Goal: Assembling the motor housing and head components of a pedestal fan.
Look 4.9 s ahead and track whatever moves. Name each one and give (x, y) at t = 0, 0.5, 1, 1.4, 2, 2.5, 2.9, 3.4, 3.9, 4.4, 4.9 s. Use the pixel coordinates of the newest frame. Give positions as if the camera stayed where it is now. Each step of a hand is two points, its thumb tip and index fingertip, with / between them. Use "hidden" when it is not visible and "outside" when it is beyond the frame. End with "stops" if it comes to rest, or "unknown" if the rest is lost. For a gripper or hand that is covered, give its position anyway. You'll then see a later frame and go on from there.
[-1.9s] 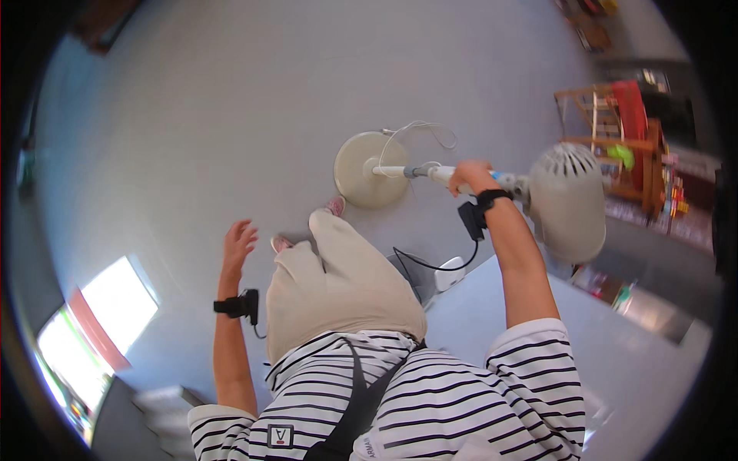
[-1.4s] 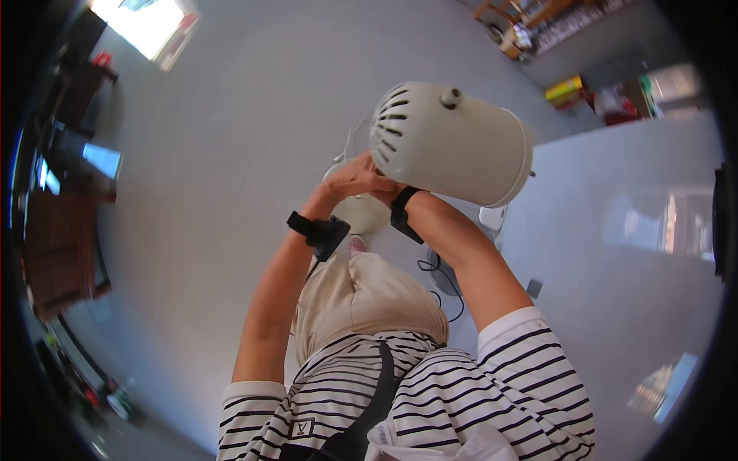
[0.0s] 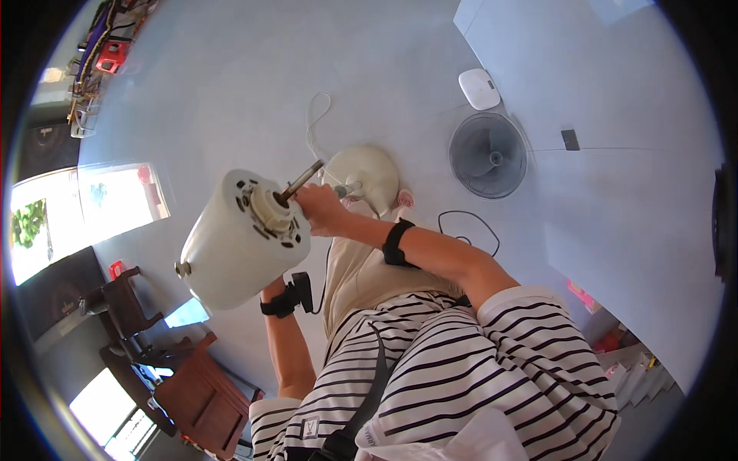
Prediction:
left hand: (300, 232)/(283, 197) (306, 238)/(283, 200) (263, 253)/(236, 224) (262, 255)/(236, 226) (240, 252)/(211, 227) (250, 252)/(224, 223) (253, 246)/(228, 212) (252, 245)/(219, 217) (255, 243)/(225, 214) (285, 238)/(261, 214) (289, 241)/(270, 216)
right hand: (299, 228)/(288, 194) (295, 229)/(280, 206) (265, 243)/(252, 220) (271, 250)/(249, 219) (260, 258)/(238, 219) (264, 256)/(242, 215) (261, 253)/(244, 208) (258, 257)/(239, 211) (263, 256)/(242, 208) (276, 249)/(260, 210) (283, 245)/(269, 213)

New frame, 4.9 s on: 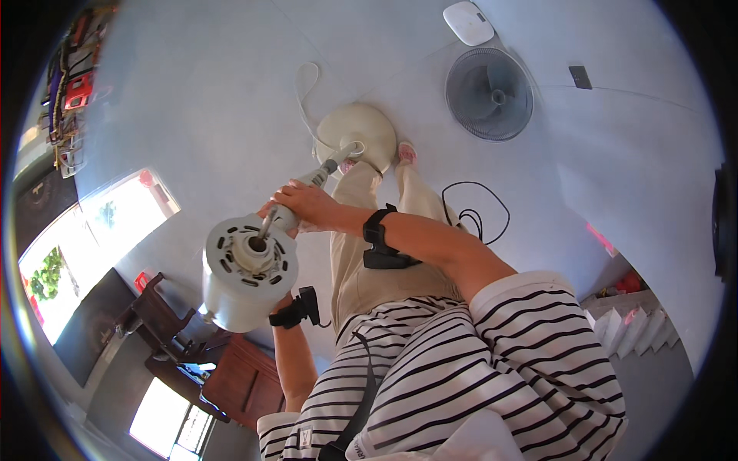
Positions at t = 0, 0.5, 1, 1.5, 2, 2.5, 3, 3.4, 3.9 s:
white pedestal fan stand with motor: (307, 183) (309, 183) (308, 183) (312, 181) (311, 179) (291, 197) (315, 184) (319, 176) (327, 170)
left hand: (296, 232)/(271, 213) (299, 233)/(276, 213) (295, 231)/(273, 211) (287, 239)/(264, 217) (253, 266)/(211, 248) (229, 266)/(198, 250) (290, 227)/(261, 211) (308, 206)/(287, 191) (334, 222)/(321, 207)
right hand: (293, 229)/(271, 201) (293, 221)/(277, 199) (295, 221)/(279, 198) (285, 226)/(271, 204) (265, 262)/(237, 233) (302, 236)/(268, 199) (424, 143)/(425, 125) (422, 147)/(422, 129) (420, 154)/(420, 139)

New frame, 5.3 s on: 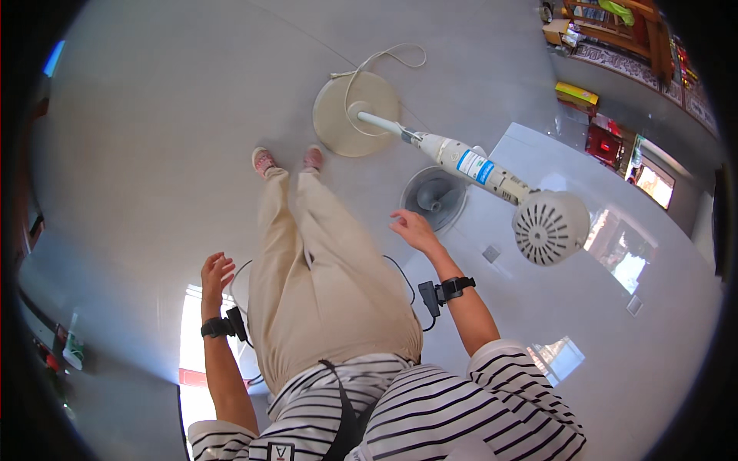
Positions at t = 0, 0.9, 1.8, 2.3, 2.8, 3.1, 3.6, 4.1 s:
left hand: (223, 257)/(223, 252) (308, 282)/(285, 260) stops
right hand: (390, 226)/(393, 217) (444, 127)/(455, 127) (428, 129)/(433, 126) (429, 137)/(429, 134) (428, 133)/(428, 132) (418, 139)/(420, 138) (339, 263)/(342, 236) (334, 271)/(333, 236)

